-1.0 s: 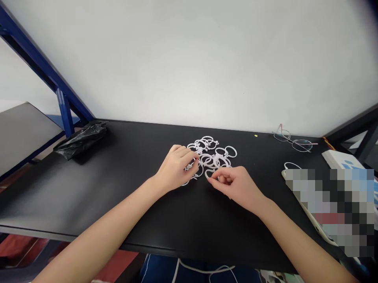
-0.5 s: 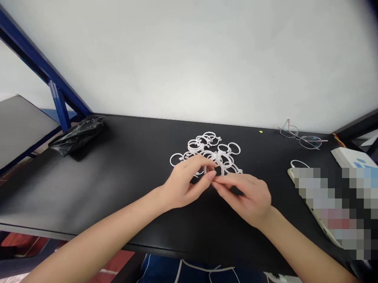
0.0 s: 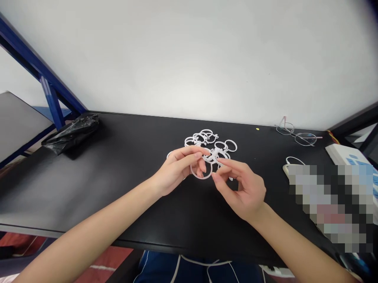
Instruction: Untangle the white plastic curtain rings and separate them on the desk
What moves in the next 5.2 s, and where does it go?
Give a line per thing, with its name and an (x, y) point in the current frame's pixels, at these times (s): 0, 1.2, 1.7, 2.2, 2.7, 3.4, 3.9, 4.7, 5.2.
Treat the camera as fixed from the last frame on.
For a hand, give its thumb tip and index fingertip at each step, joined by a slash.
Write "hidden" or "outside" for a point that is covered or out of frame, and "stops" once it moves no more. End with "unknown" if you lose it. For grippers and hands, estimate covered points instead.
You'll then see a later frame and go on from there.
white plastic curtain ring: (201, 168) (197, 175) (198, 176) (193, 179) (190, 182) stops
left hand: (201, 154)/(209, 155) (204, 157)/(210, 159) (222, 204)/(215, 168) (214, 185)/(204, 180) (206, 179)/(199, 185) (205, 177)/(196, 188) stops
right hand: (216, 174)/(215, 161) (212, 178)/(212, 175) (214, 182)/(215, 178) (213, 187)/(209, 186) (208, 190)/(205, 196) (207, 190)/(207, 200) stops

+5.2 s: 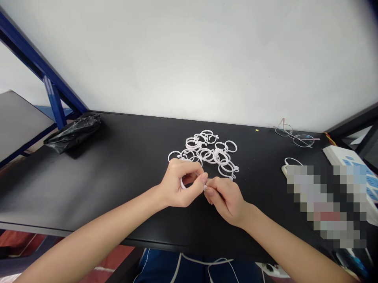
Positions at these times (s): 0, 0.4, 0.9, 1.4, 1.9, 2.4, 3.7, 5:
white plastic curtain ring: (191, 182) (192, 184) (193, 182) (193, 183) (194, 181) (193, 177) (168, 144) (171, 146)
left hand: (206, 176)/(196, 187) (206, 177)/(198, 189) (207, 179)/(200, 189) (208, 179)/(200, 188) (208, 177)/(200, 187) (208, 170)/(199, 184) (160, 136)/(175, 144) (169, 141)/(178, 142)
right hand: (207, 189)/(209, 201) (208, 191)/(209, 203) (205, 191)/(208, 200) (205, 190)/(208, 199) (205, 189)/(207, 196) (204, 188)/(204, 192) (199, 189)/(196, 193) (196, 192)/(194, 196)

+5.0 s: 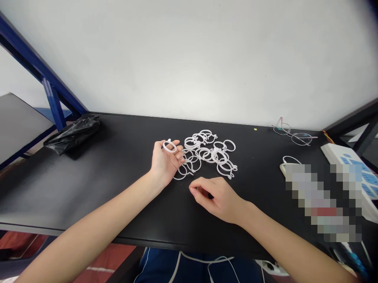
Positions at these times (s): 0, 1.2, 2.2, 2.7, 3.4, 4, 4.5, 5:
left hand: (168, 141)/(176, 142) (174, 143)/(179, 144) (176, 146)/(181, 140) (175, 141)/(182, 144) (173, 141)/(181, 144) (172, 141)/(180, 143) (176, 141)/(179, 142) (172, 138)/(174, 139)
right hand: (194, 190)/(192, 194) (193, 191)/(191, 195) (193, 191)/(192, 195) (193, 191)/(191, 196) (193, 191)/(191, 195) (193, 190)/(191, 195) (194, 191)/(192, 196) (184, 209)/(176, 185)

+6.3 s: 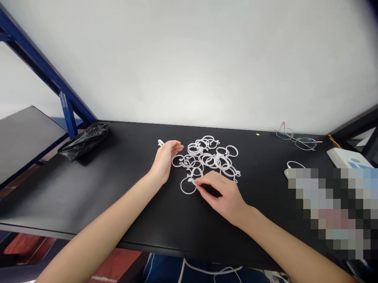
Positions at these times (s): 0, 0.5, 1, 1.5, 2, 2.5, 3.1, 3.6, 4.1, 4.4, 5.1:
white plastic curtain ring: (161, 143) (152, 151) stops
white plastic curtain ring: hidden (202, 176) (203, 179) (201, 175) (202, 179) (202, 177) (161, 143) (158, 146) (159, 149) (160, 148) (157, 149)
white plastic curtain ring: (188, 186) (188, 186) (188, 186) (188, 186) (188, 186) (188, 186) (188, 186) (188, 186) (188, 186) (193, 188) (198, 180)
left hand: (177, 143)/(179, 144) (185, 146)/(187, 149) (209, 178)/(216, 169) (213, 182)/(207, 172) (212, 185)/(209, 179) (212, 181)/(207, 177) (168, 144)/(158, 142) (164, 147)/(156, 146) (164, 148)/(158, 145) (168, 146)/(162, 141) (197, 174)/(200, 173)
right hand: (202, 185)/(194, 184) (204, 184)/(197, 181) (214, 184)/(212, 183) (215, 180)/(212, 179) (218, 184)/(217, 193) (215, 180)/(219, 193) (219, 176)/(232, 194) (219, 178)/(234, 197) (193, 205)/(189, 191) (196, 195)/(191, 191) (199, 189)/(197, 193)

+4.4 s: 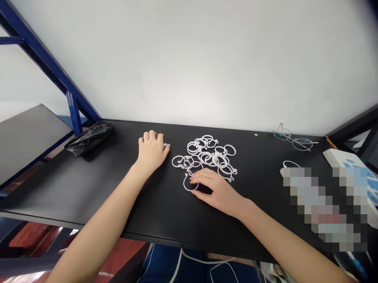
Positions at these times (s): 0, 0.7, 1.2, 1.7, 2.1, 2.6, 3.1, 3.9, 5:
white plastic curtain ring: hidden (195, 167) (197, 167) (200, 166) (199, 166) (202, 164) (202, 165) (206, 167) (206, 162)
white plastic curtain ring: (191, 182) (196, 174) stops
left hand: (168, 144)/(163, 139) (195, 170)/(198, 170) (195, 172)/(195, 174) (203, 169)/(205, 165) (200, 166)/(202, 168) (203, 167)/(205, 162) (198, 165)/(208, 164) (212, 181)/(215, 166) (207, 165)/(212, 160)
right hand: (194, 190)/(189, 186) (197, 184)/(195, 188) (200, 178)/(198, 183) (211, 169)/(207, 171) (208, 170)/(206, 163) (210, 168)/(207, 168) (207, 171)/(208, 169) (210, 171)/(215, 174) (216, 170)/(215, 176)

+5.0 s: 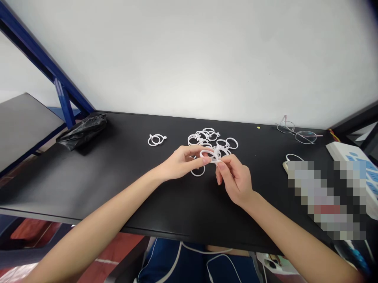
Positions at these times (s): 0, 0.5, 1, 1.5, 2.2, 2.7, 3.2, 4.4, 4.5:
white plastic curtain ring: (209, 156) (208, 158) (208, 161) (206, 159) (193, 151) (164, 144) (163, 146) stops
white plastic curtain ring: (198, 169) (198, 169) (198, 169) (198, 169) (198, 169) (198, 169) (198, 168) (204, 158) (204, 158)
left hand: (210, 159)/(215, 154) (211, 166)/(211, 155) (210, 170)/(211, 159) (210, 167)/(209, 156) (201, 158)/(204, 147) (171, 145)/(164, 140) (169, 145)/(164, 141) (208, 154)/(214, 154) (207, 154)/(212, 153)
right hand: (219, 164)/(219, 170) (221, 163)/(222, 174) (221, 167)/(222, 177) (219, 164)/(221, 175) (212, 164)/(213, 169) (199, 181)/(194, 171) (199, 182)/(194, 181) (210, 168)/(215, 179) (209, 168)/(214, 178)

